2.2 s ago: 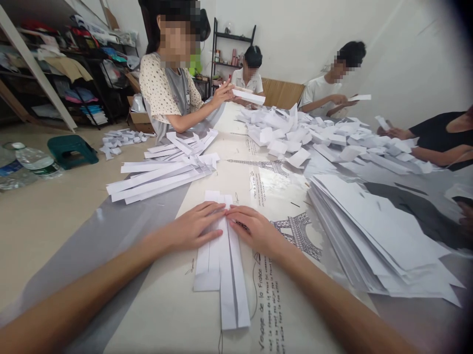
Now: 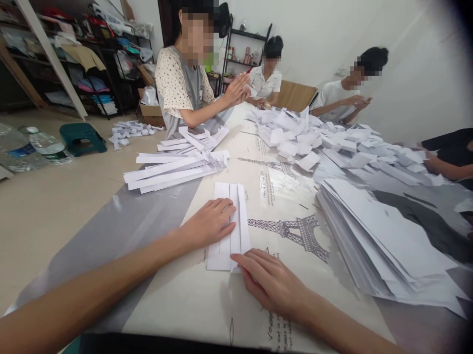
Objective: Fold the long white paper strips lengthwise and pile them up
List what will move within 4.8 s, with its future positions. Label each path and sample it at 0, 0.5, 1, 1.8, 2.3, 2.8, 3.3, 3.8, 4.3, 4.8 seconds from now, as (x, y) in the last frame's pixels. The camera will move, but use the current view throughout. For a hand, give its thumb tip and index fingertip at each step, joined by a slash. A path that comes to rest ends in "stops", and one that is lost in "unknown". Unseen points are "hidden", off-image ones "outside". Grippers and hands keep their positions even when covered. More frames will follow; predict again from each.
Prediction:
folded white paper strip: (239, 228) (238, 226) (241, 223) (239, 226) (239, 225) (238, 223) (282, 210) (262, 211) (179, 167) (181, 163)
left hand: (235, 221)/(235, 216) (234, 218)/(237, 214) (240, 268)/(250, 218) (239, 272)/(248, 219) (242, 272)/(245, 219) (238, 269)/(246, 219) (242, 252)/(257, 209) (212, 204)/(229, 204) (165, 167)/(168, 159) (177, 176)/(170, 169)
right hand: (248, 269)/(230, 260) (243, 255)/(233, 254) (249, 258)/(237, 254) (263, 296)/(247, 266) (260, 281)/(250, 272) (246, 267)/(245, 273) (323, 218)/(326, 219) (303, 214)/(310, 220) (353, 207)/(361, 203) (350, 214)/(348, 217)

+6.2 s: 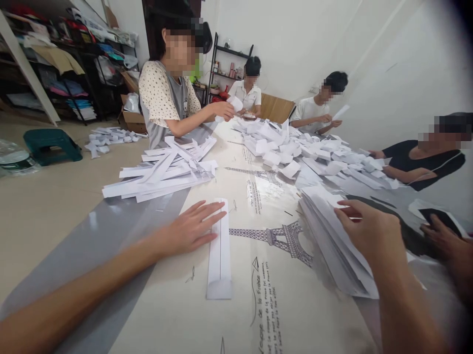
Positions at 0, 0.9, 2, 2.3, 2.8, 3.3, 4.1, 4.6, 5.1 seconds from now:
long white paper strip: (346, 221) (226, 249) (236, 240) (242, 242) (241, 261) (228, 270) (235, 244) (231, 249) (233, 249)
left hand: (216, 234)/(227, 215) (225, 228)/(227, 221) (207, 204)/(209, 206) (208, 205)/(205, 212) (210, 231)/(209, 234) (209, 245)/(204, 255) (222, 234)/(227, 220) (221, 229)/(221, 212) (219, 229)/(219, 211)
right hand: (337, 211)/(336, 207) (221, 250)/(218, 220) (236, 237)/(244, 252) (239, 241)/(238, 256) (235, 246)/(249, 264) (227, 259)/(235, 273) (240, 236)/(224, 223) (240, 243)/(221, 228) (269, 293)/(248, 271)

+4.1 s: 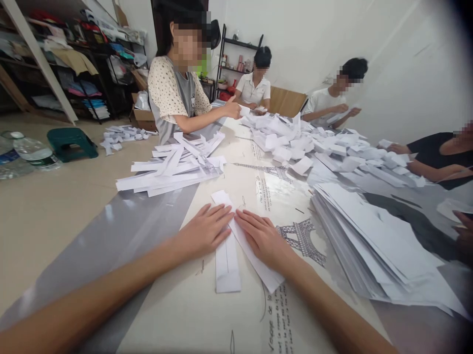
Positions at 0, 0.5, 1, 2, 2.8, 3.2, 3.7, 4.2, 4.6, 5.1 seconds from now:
folded white paper strip with end flap: (225, 248) (225, 248) (225, 248) (225, 250) (229, 256) (230, 258) (230, 258) (230, 258) (230, 255) (218, 247)
long white paper strip: (245, 239) (240, 244) (243, 244) (239, 231) (239, 231) (240, 232) (243, 235) (240, 233) stops
left hand: (231, 229)/(236, 215) (230, 224)/(230, 207) (228, 224)/(228, 206) (229, 223)/(225, 211) (218, 225)/(220, 224) (225, 211)/(216, 218) (220, 217)/(230, 215) (235, 253)/(237, 222) (234, 241)/(234, 213) (232, 220)/(217, 196)
right hand: (249, 231)/(233, 218) (249, 238)/(230, 223) (280, 289)/(257, 266) (244, 246)/(247, 243) (256, 238)/(255, 248) (259, 238)/(262, 247) (262, 235)/(257, 235) (271, 240)/(245, 227) (266, 236)/(248, 226) (258, 236)/(250, 231)

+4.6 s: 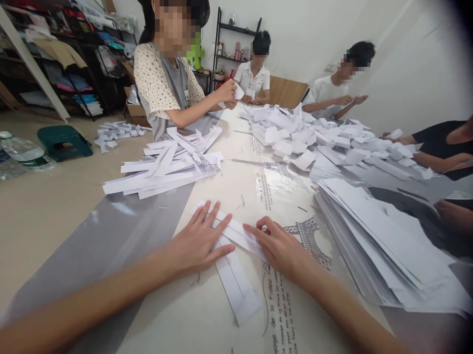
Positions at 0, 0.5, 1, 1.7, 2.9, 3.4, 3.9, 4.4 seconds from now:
folded white paper strip with end flap: (228, 264) (215, 253) (210, 255) (203, 251) (202, 254) stops
long white paper strip: (238, 234) (236, 234) (234, 240) (229, 245) (226, 242) stops
left hand: (232, 246)/(232, 214) (229, 222)/(213, 196) (231, 223)/(209, 193) (230, 231)/(219, 195) (234, 240)/(222, 208) (239, 254)/(222, 208) (229, 235)/(220, 205) (222, 218)/(217, 193)
right hand: (266, 239)/(247, 228) (258, 239)/(250, 233) (258, 245)/(247, 240) (255, 267)/(240, 264) (257, 293)/(238, 279) (256, 295)/(243, 288) (265, 320)/(245, 304) (265, 313)/(244, 303)

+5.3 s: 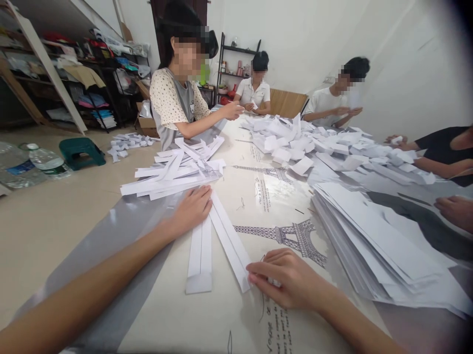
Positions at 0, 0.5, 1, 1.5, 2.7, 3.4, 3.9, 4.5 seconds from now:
folded white paper strip with end flap: (201, 241) (205, 257) (205, 258) (204, 268) (204, 272) (195, 275) (196, 271) (196, 271)
long white paper strip: (229, 238) (230, 242) (232, 243) (229, 243) (243, 237) (242, 236) (242, 241) (238, 239)
left hand: (210, 200)/(214, 192) (231, 227)/(225, 208) (235, 233)/(225, 207) (230, 233)/(234, 239) (230, 228)/(232, 237) (231, 234)/(234, 225) (231, 224)/(224, 224) (231, 217)/(229, 203)
right hand: (254, 278)/(245, 277) (239, 251)/(230, 246) (246, 274)/(250, 281) (243, 247)/(249, 248) (244, 236)/(245, 233) (250, 242)/(237, 226) (247, 251)/(232, 234) (244, 251)/(230, 230)

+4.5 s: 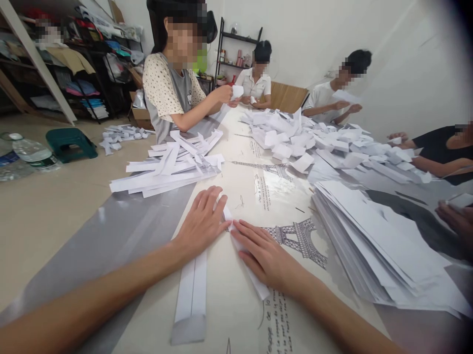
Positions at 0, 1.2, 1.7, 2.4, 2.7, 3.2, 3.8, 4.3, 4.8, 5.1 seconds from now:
folded white paper strip with end flap: (192, 273) (171, 267) (187, 265) (187, 265) (187, 265) (187, 265) (187, 265) (187, 265) (207, 244) (206, 245)
long white paper strip: (238, 240) (239, 243) (236, 224) (245, 205) (250, 209) (248, 211) (244, 210) (243, 210) (228, 236) (227, 237)
left hand: (230, 217)/(229, 202) (230, 221)/(226, 195) (224, 214)/(218, 198) (237, 227)/(233, 229) (235, 245)/(234, 228) (241, 250)/(234, 250) (238, 235)/(232, 239) (237, 235)/(226, 234) (221, 216)/(223, 200) (227, 222)/(229, 207)
right hand: (244, 253)/(229, 231) (280, 333)/(255, 306) (257, 250)/(256, 245) (239, 227)/(246, 213) (241, 229)/(261, 197) (247, 258)/(241, 250) (248, 235)/(251, 244) (249, 243)/(247, 245) (249, 287)/(219, 280) (245, 289)/(220, 279)

